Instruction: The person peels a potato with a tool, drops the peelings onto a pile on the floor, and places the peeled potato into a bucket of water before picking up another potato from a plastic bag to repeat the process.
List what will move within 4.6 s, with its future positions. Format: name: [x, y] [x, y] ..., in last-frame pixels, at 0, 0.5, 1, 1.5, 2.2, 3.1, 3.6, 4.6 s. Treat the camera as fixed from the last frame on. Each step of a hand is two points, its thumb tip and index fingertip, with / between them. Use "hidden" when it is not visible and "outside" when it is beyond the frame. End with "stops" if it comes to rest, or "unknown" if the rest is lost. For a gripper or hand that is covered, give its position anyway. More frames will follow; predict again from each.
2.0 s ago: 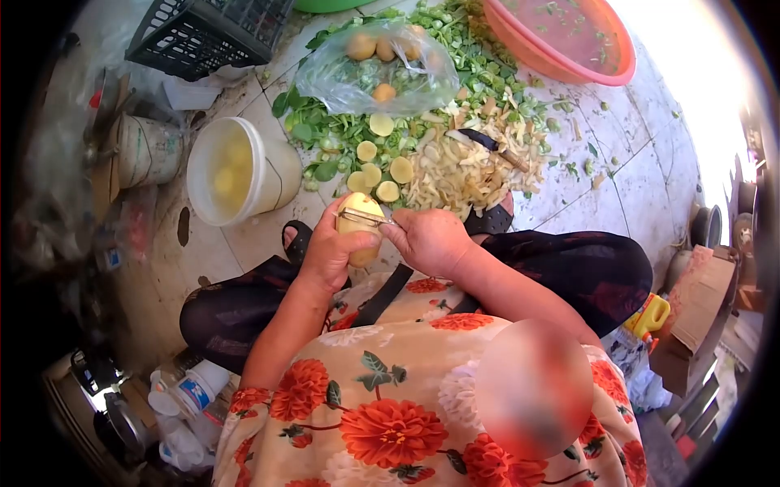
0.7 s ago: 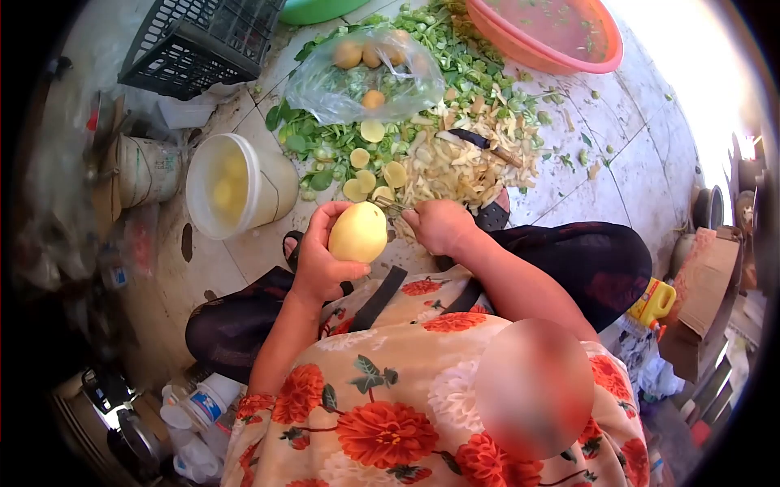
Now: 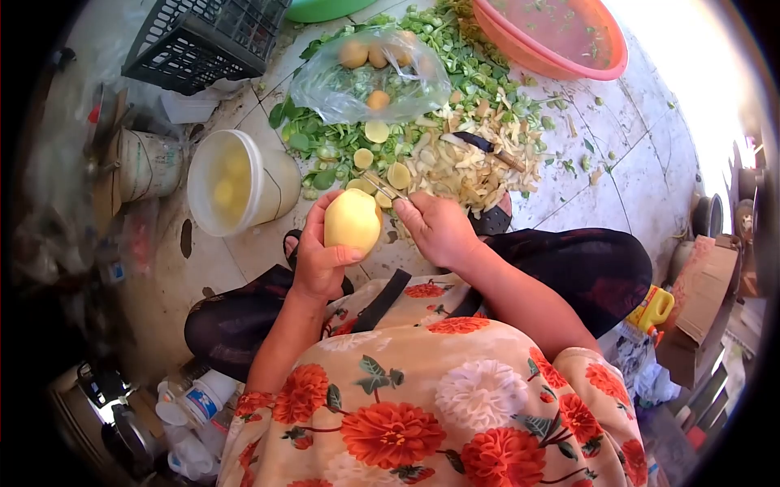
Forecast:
metal vegetable peeler: [386, 190] [404, 195] [389, 201] [393, 204] [384, 200] [399, 201] [391, 202] [388, 193]
left hand: [360, 252]/[345, 193] [358, 249]/[352, 197] [368, 244]/[355, 194] [371, 258]/[358, 204] [357, 248]/[344, 201] [366, 250]/[350, 202] stops
right hand: [403, 201]/[413, 219] [409, 195]/[423, 210] [396, 215]/[413, 225] [400, 212]/[416, 223] [394, 213]/[411, 224] [400, 208]/[416, 219] [402, 212]/[420, 221] [399, 202]/[417, 214]

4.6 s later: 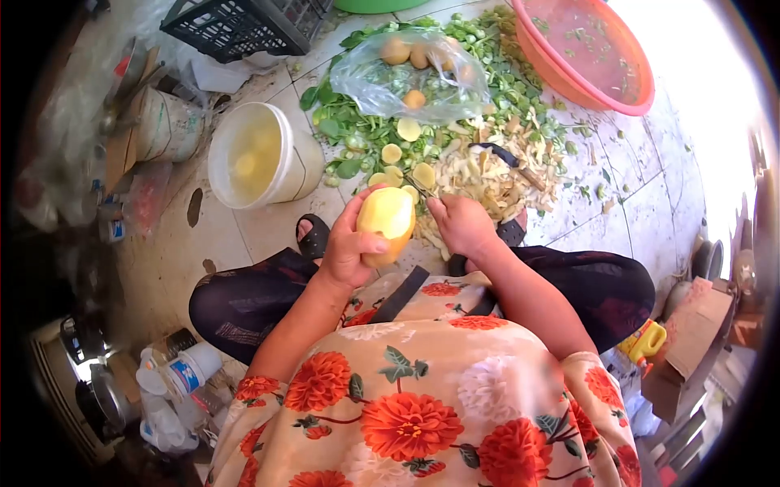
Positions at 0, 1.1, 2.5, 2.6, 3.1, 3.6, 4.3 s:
metal vegetable peeler: [420, 190] [414, 192] [398, 210] [421, 194] [428, 192] [423, 186] [416, 190]
left hand: [379, 243]/[387, 188] [391, 229]/[376, 188] [380, 225]/[385, 202] [386, 230]/[394, 202] [396, 238]/[391, 200] [388, 243]/[401, 193] [385, 252]/[381, 183]
right hand: [431, 200]/[444, 214] [429, 205]/[441, 217] [411, 225]/[426, 235] [425, 205]/[436, 217] [434, 202]/[448, 215] [431, 201]/[442, 217] [432, 204]/[441, 219]

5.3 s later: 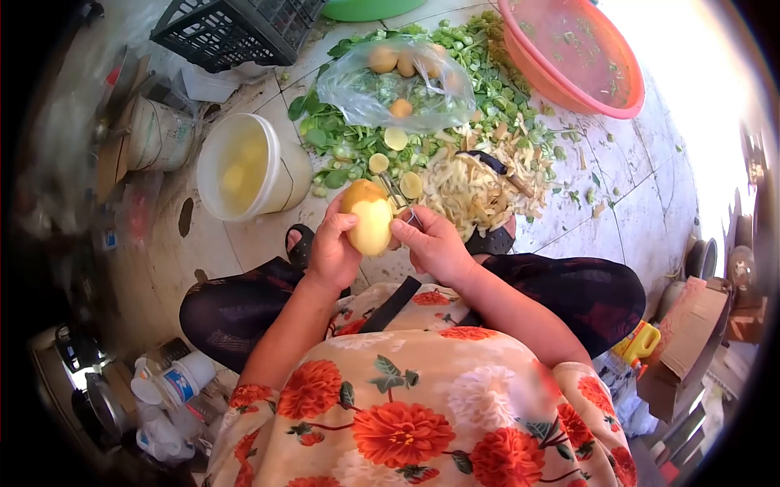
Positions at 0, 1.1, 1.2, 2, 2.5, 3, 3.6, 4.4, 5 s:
oval yellow potato: [367, 218] [365, 237] [360, 234] [370, 236] [364, 234] [364, 232] [367, 228] [375, 234] [364, 235]
metal vegetable peeler: [399, 198] [409, 196] [389, 214] [405, 198] [402, 196] [400, 199] [390, 210] [413, 225] [399, 201]
left hand: [352, 215]/[363, 186] [377, 251]/[373, 208] [366, 239]/[368, 203] [366, 240]/[383, 209] [358, 235]/[371, 205] [361, 237]/[373, 202] [380, 235]/[361, 203] [392, 258]/[372, 212] [357, 243]/[363, 204]
right hand: [395, 225]/[397, 236] [418, 209]/[433, 221] [405, 228]/[419, 234] [411, 212]/[423, 218] [415, 210]/[428, 218] [410, 215]/[422, 227] [405, 220]/[419, 229] [418, 228]/[432, 239] [409, 215]/[420, 229]

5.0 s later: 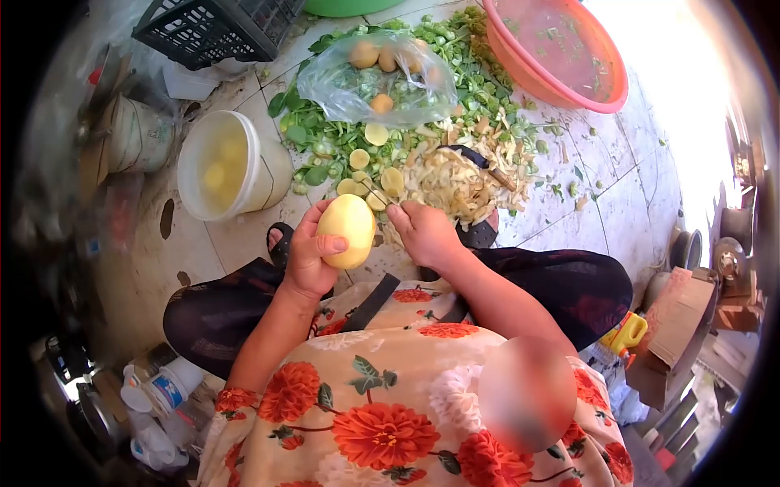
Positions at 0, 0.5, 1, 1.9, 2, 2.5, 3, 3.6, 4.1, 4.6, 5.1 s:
metal vegetable peeler: [380, 196] [384, 201] [381, 198] [361, 222] [366, 214] [375, 207] [382, 202] [385, 189] [380, 193] [384, 185] [384, 193]
left hand: [339, 240]/[344, 200] [343, 245]/[348, 205] [342, 244]/[346, 200] [347, 226]/[346, 201] [347, 231]/[346, 205] [356, 242]/[352, 203] [346, 243]/[362, 205] [347, 233]/[361, 203] [339, 229]/[356, 204] [341, 228]/[357, 204] [359, 247]/[350, 204]
right hand: [391, 210]/[403, 224] [398, 213]/[411, 225] [395, 212]/[406, 225] [378, 231]/[398, 240] [379, 231]/[397, 239] [386, 224]/[401, 234] [393, 214]/[406, 223] stops

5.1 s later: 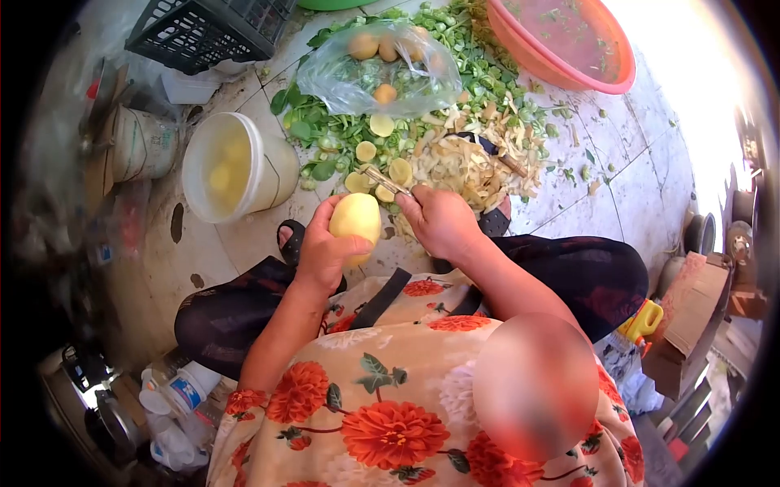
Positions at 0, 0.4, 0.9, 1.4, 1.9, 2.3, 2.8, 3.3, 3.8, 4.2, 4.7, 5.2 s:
oval yellow potato: [356, 225] [356, 225] [354, 229] [226, 171] hidden hidden hidden hidden hidden hidden hidden hidden
metal vegetable peeler: [390, 185] [390, 190] [393, 194] [386, 209] [384, 207] [389, 122] [388, 47] [404, 45] [420, 43] [421, 47] [373, 124] [431, 174]
large elongated potato: [413, 46] [413, 46] [413, 46] [413, 46] [413, 46] [413, 46] [411, 48] [409, 49] [407, 50] [406, 62] [361, 230] [354, 200]
left hand: [366, 242]/[356, 199] [368, 246]/[358, 198] [372, 246]/[353, 205] [228, 170]/[212, 166] [172, 168]/[169, 129] [289, 270]/[303, 217] [233, 241]/[235, 179] [221, 212]/[226, 172] [234, 232]/[236, 174] [236, 211]/[236, 167] [329, 238]/[365, 182] [316, 203]/[370, 164]
right hand: [400, 201]/[416, 210] [403, 205]/[419, 217] [402, 207]/[418, 215] [395, 221]/[407, 220] [395, 221]/[405, 218] [397, 136]/[408, 130] [397, 53]/[396, 42] [399, 52]/[407, 33] [414, 59]/[418, 40] [411, 68]/[421, 53] [375, 190]/[343, 171] [425, 204]/[434, 186]

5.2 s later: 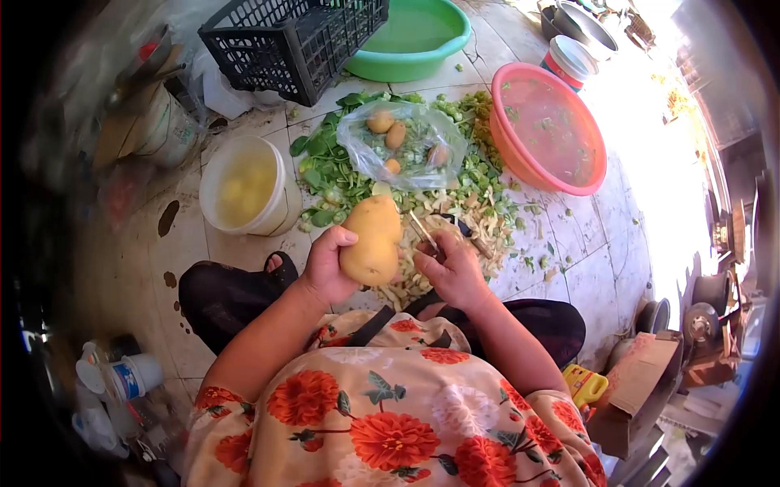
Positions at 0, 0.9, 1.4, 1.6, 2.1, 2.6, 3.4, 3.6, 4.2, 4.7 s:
metal vegetable peeler: [427, 235] [379, 256] [376, 265] [415, 249] [412, 250] [396, 250] [383, 258] [413, 250] [406, 239] [395, 244]
large elongated potato: [372, 240] [371, 256] [370, 260] [378, 268] [378, 267] [374, 264] [374, 257] [380, 263] [372, 256] [369, 258]
left hand: [351, 233]/[389, 218] [372, 267]/[378, 232] [377, 273]/[374, 240] [382, 285]/[383, 247] [385, 288]/[380, 247] [385, 285]/[374, 248] [384, 277]/[372, 246] [385, 282]/[377, 250] [381, 274]/[370, 243] [373, 265]/[377, 242]
right hand: [419, 254]/[426, 244] [396, 272]/[401, 266] [389, 281]/[395, 277] [417, 255]/[424, 256] [416, 258]/[424, 262] [400, 266]/[408, 268] [396, 270]/[404, 275] [417, 260]/[426, 264] [416, 257]/[422, 258] [405, 259]/[413, 263]

